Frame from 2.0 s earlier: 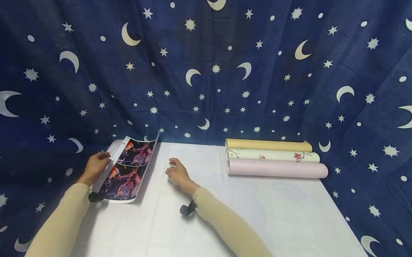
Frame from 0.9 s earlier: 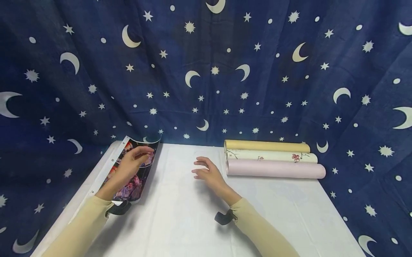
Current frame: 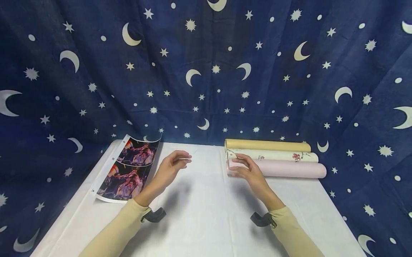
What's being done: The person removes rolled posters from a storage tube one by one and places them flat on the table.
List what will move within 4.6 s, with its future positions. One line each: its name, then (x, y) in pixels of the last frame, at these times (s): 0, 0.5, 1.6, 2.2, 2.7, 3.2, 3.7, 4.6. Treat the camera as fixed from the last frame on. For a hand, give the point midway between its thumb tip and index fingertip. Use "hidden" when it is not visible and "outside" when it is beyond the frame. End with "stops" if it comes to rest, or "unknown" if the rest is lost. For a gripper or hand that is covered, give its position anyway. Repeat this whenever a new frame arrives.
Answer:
left hand: (188, 159) (206, 160) (220, 154) (222, 152) (228, 153) (231, 155) (234, 149) (238, 145)
right hand: (238, 162) (251, 160) (268, 157) (266, 152) (261, 152) (258, 155) (261, 151) (267, 151)

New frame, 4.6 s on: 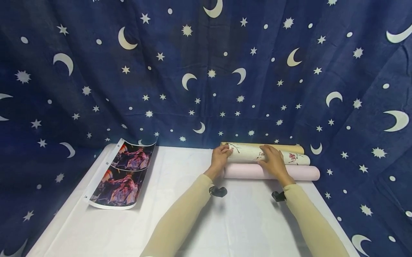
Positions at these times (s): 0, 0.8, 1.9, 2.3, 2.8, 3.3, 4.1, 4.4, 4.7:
white floral poster tube: (267, 155) (269, 154) (265, 170) (255, 181) (246, 188) (243, 191) (245, 191) stops
left hand: (234, 148) (229, 147) (211, 165) (202, 174) (195, 178) (193, 182) stops
right hand: (262, 154) (259, 154) (248, 170) (239, 181) (230, 188) (225, 191) (218, 189) stops

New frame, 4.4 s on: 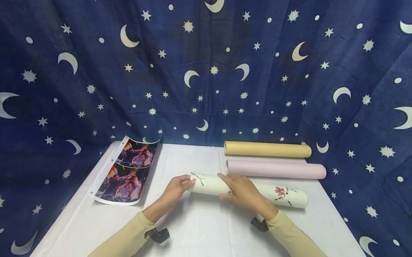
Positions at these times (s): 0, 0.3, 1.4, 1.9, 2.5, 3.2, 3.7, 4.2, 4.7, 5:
white floral poster tube: (248, 190) (249, 190) (248, 187) (246, 188) (247, 189) (250, 191) (251, 189) (257, 187) (263, 187) (268, 185)
left hand: (197, 182) (198, 181) (197, 180) (197, 180) (196, 179) (189, 178) (186, 177) (183, 175) (177, 172) (172, 170)
right hand: (221, 187) (222, 187) (221, 185) (220, 186) (221, 185) (226, 188) (228, 187) (233, 186) (239, 185) (243, 183)

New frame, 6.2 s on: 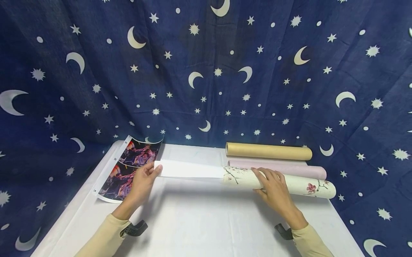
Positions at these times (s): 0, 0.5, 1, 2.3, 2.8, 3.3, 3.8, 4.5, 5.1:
white floral poster tube: (279, 183) (281, 182) (285, 181) (287, 188) (285, 186) (284, 184) (281, 177) (278, 171) (278, 171)
purple team photo poster: (194, 170) (191, 168) (188, 168) (170, 155) (170, 156) (171, 157) (172, 158) (174, 158) (191, 166)
pink poster tube: (277, 168) (277, 168) (277, 168) (277, 168) (277, 168) (277, 168) (275, 162) (273, 157) (273, 157)
left hand: (162, 165) (157, 164) (150, 163) (125, 158) (125, 158) (125, 158) (128, 159) (131, 160) (151, 161)
right hand: (255, 180) (258, 179) (262, 179) (267, 186) (262, 186) (260, 183) (260, 177) (257, 170) (245, 162)

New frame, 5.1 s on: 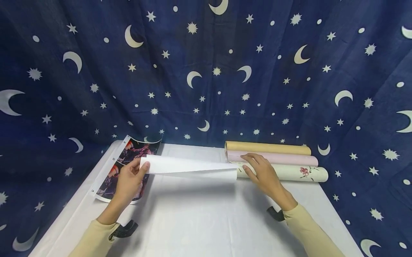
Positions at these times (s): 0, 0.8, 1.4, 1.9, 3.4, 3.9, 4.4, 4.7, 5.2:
purple team photo poster: (189, 166) (205, 181) (209, 181) (213, 175) (213, 177) (210, 176) (201, 174) (196, 172) (190, 167)
left hand: (149, 162) (168, 169) (169, 173) (174, 169) (186, 179) (182, 176) (172, 170) (167, 168) (162, 160)
right hand: (244, 162) (236, 179) (246, 177) (242, 178) (243, 175) (244, 173) (235, 170) (229, 169) (223, 163)

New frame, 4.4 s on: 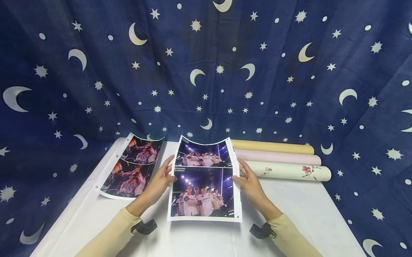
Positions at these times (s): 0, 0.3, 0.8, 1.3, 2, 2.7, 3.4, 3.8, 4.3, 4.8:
purple team photo poster: (203, 171) (199, 170) (193, 165) (189, 162) (188, 163) (188, 168) (187, 171) stops
left hand: (175, 167) (170, 165) (166, 158) (162, 154) (163, 157) (168, 157) (171, 155) (178, 156) (192, 154) (206, 154)
right hand: (238, 168) (231, 167) (225, 161) (219, 158) (216, 160) (215, 165) (219, 162) (224, 162) (242, 160) (255, 159)

